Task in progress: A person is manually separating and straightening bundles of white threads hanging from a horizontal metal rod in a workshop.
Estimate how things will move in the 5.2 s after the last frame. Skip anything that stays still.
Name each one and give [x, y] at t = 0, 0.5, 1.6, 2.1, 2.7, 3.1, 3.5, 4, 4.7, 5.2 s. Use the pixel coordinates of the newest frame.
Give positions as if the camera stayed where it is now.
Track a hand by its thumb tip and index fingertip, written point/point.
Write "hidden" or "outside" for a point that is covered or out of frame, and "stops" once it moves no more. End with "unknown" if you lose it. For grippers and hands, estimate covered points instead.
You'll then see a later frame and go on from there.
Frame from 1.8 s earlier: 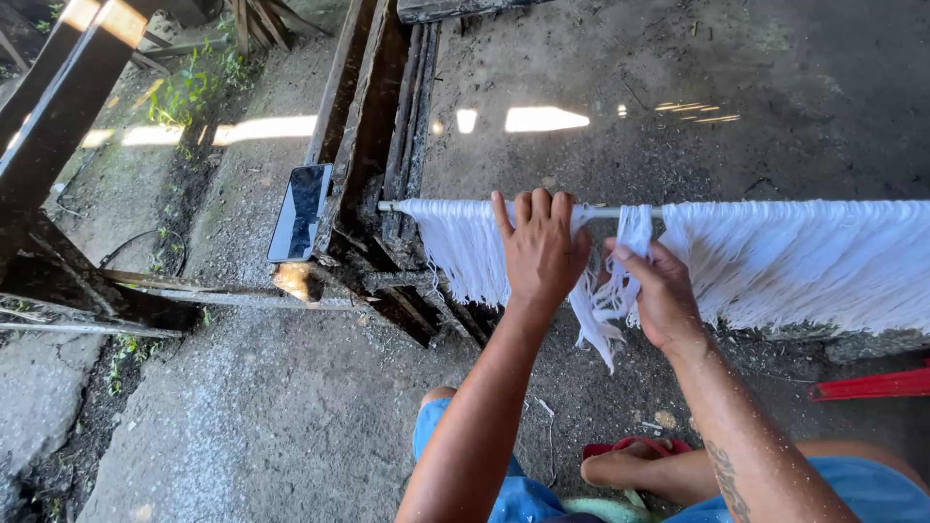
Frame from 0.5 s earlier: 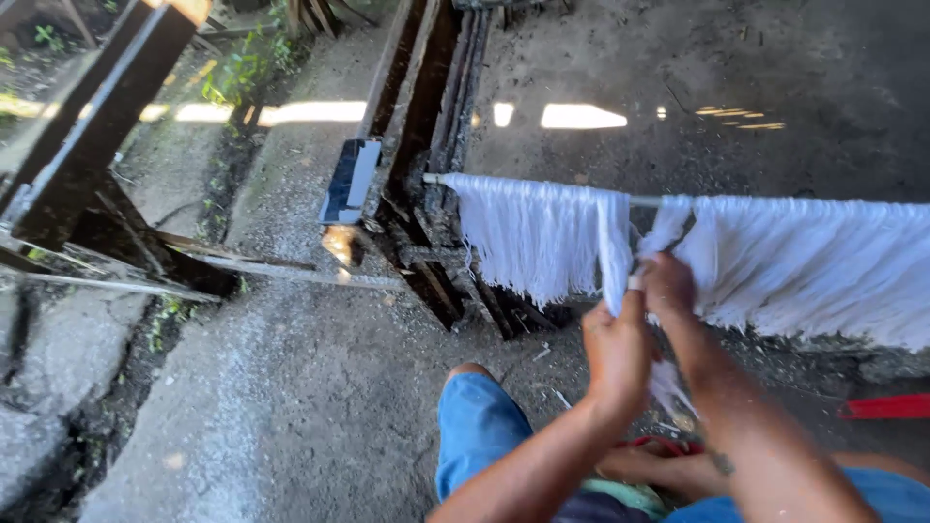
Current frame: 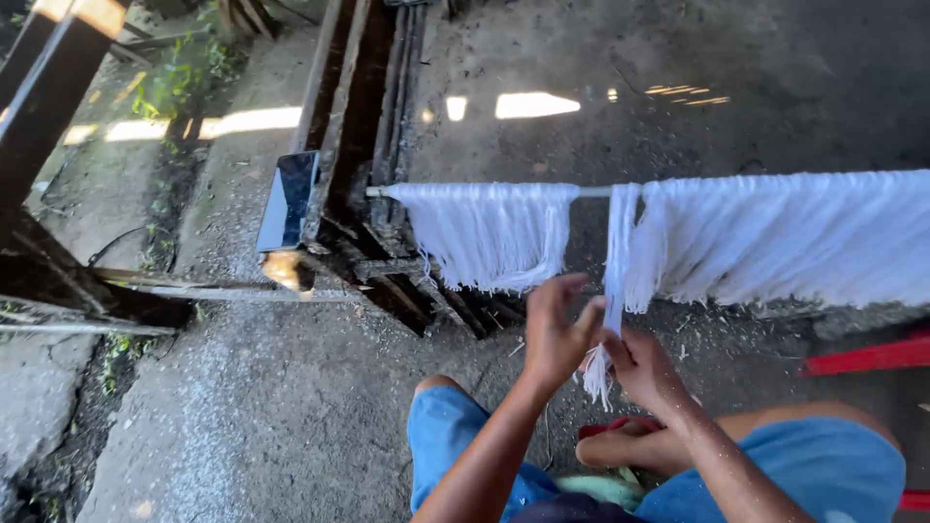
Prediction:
left hand: [605, 302]/[584, 279] [595, 312]/[593, 302] [572, 325]/[573, 327] [597, 337]/[592, 348] [572, 330]/[574, 336] [618, 339]/[614, 342] [617, 332]/[614, 336] [596, 329]/[603, 345] [579, 300]/[584, 307] [569, 335]/[580, 364]
right hand: [606, 336]/[602, 354] [639, 306]/[636, 312] [643, 314]/[646, 321] [636, 310]/[616, 293] [630, 319]/[633, 320] [608, 348]/[612, 343] [610, 350]/[612, 346] [607, 311]/[593, 301] [620, 310]/[621, 304] [626, 300]/[627, 289]

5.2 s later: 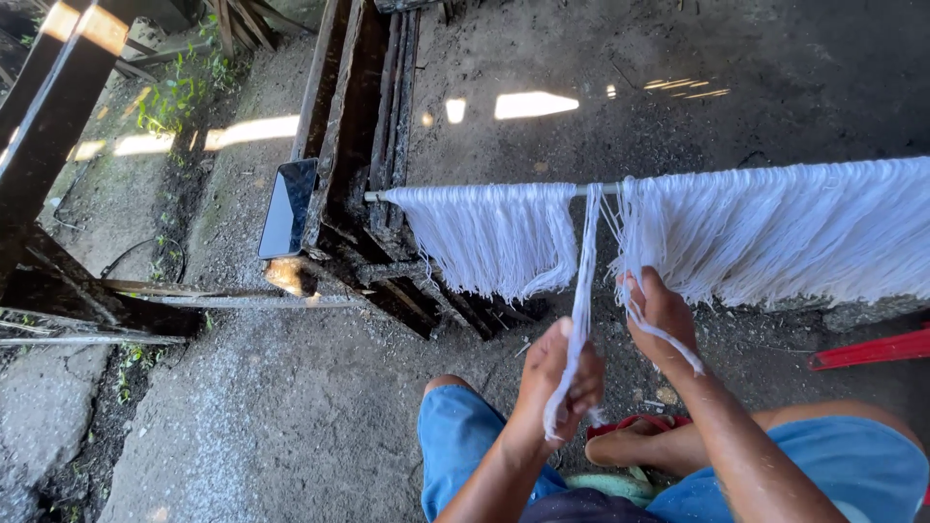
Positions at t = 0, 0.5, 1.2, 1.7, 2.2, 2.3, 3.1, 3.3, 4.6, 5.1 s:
bundle of white threads: [604, 283] [606, 282] [631, 249] [631, 249] [631, 249] [631, 249] [601, 241] [597, 247] [589, 260] [611, 273]
left hand: [568, 327]/[579, 356] [567, 336]/[578, 355] [585, 344]/[590, 359] unknown
right hand: [628, 293]/[629, 282] [638, 281]/[642, 288] [677, 384]/[685, 392] [614, 365]/[607, 366] [616, 351]/[603, 344] [607, 314]/[594, 291] [640, 193]/[640, 197] [591, 192]/[597, 198] [605, 263]/[599, 262] [602, 335]/[602, 345]

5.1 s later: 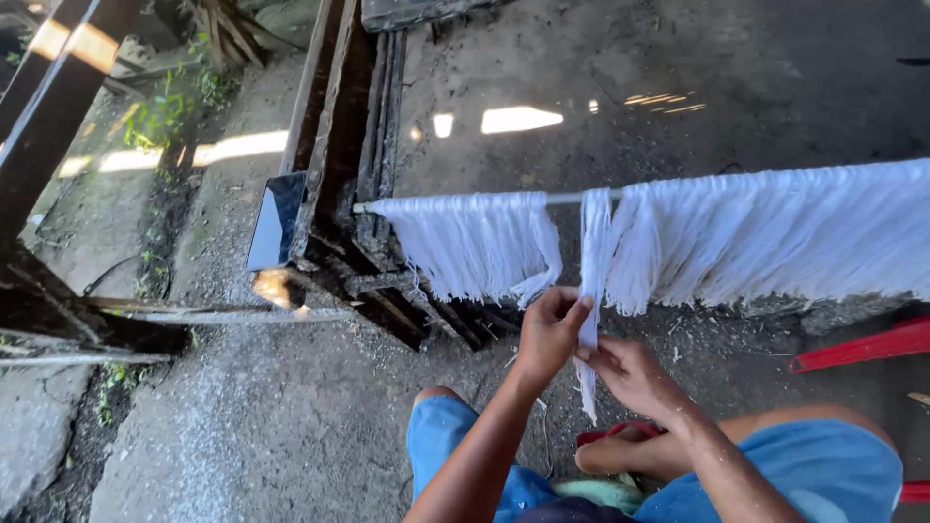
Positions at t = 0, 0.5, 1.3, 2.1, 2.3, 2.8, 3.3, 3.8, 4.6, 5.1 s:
left hand: [592, 298]/[589, 297] [557, 309]/[552, 304] [578, 321]/[586, 354] [601, 319]/[594, 319] [600, 320]/[591, 326] [583, 332]/[583, 335] [589, 331]/[586, 338] [587, 346]/[586, 339] [556, 328]/[560, 332] [586, 317]/[584, 324]
right hand: [585, 344]/[585, 353] [623, 303]/[623, 315] [575, 311]/[588, 322] [583, 341]/[584, 356] [598, 312]/[602, 319] [613, 335]/[612, 340] [619, 326]/[620, 329] [598, 313]/[582, 319] [589, 318]/[593, 320] [584, 340]/[589, 345]

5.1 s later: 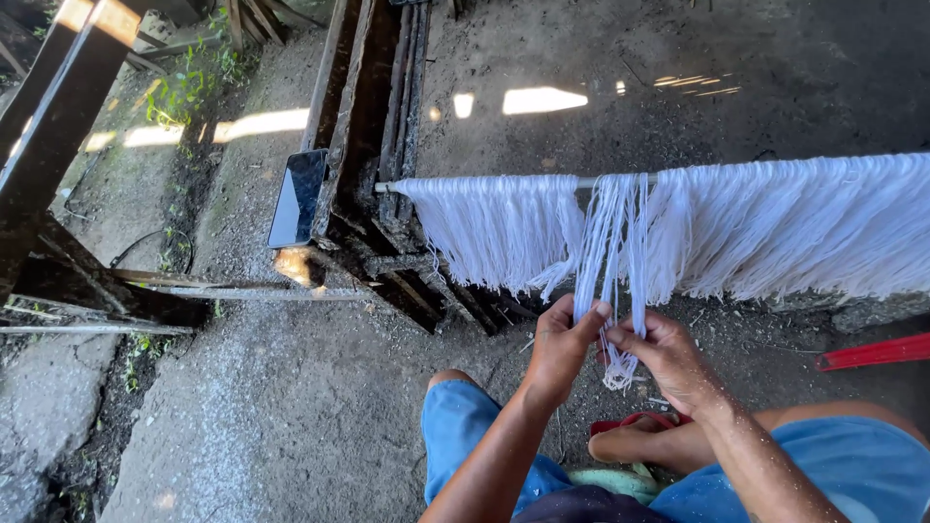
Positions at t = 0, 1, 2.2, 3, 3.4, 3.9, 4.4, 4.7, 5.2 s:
bundle of white threads: [613, 273] [607, 276] [601, 258] [609, 276] [618, 280] [649, 245] [589, 239] [581, 245] [578, 244]
left hand: [609, 304]/[606, 312] [588, 314]/[591, 324] [577, 315]/[578, 335] [582, 329]/[586, 339] [602, 359]/[613, 381] [582, 340]/[583, 341] [554, 186]/[561, 169] [549, 189]/[565, 168] [558, 199]/[554, 179]
right hand: [605, 329]/[610, 333] [610, 309]/[614, 309] [595, 279]/[618, 303] [611, 323]/[599, 326] [634, 310]/[605, 309] [655, 339]/[671, 333] [601, 198]/[610, 189] [579, 192]/[582, 188] [610, 187]/[618, 194]

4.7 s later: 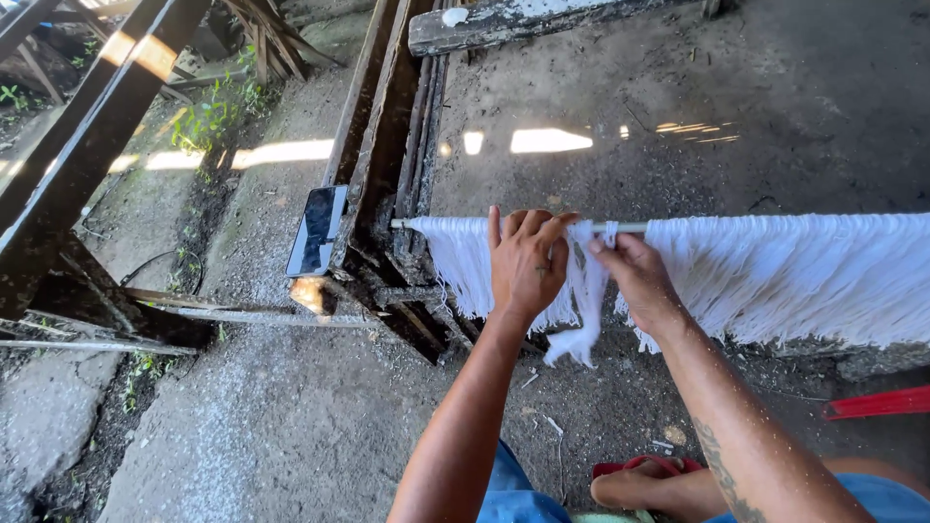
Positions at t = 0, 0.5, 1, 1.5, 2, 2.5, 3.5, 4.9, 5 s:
bundle of white threads: [589, 288] [586, 286] [593, 322] [587, 327] [593, 316] [641, 328] [624, 334] hidden hidden
left hand: [560, 233]/[575, 215] [568, 243]/[564, 224] [582, 252]/[565, 225] [581, 336]/[595, 361] [559, 357]/[567, 364] [637, 365]/[621, 358] [580, 358]/[583, 367] unknown
right hand: [588, 237]/[591, 234] [618, 235]/[626, 241] [601, 306]/[601, 325] [593, 333]/[593, 350] [596, 348]/[590, 372] [642, 346]/[633, 346] [633, 355]/[621, 362] [545, 339]/[539, 341] [554, 345]/[549, 347]

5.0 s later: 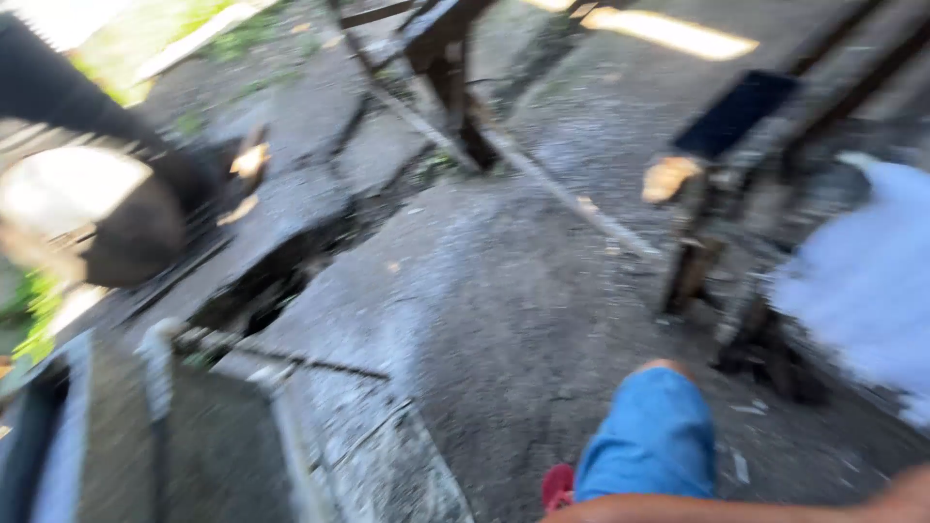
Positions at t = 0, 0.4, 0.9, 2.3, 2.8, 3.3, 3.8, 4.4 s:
right hand: [885, 422]/[870, 417] outside outside outside outside outside outside outside

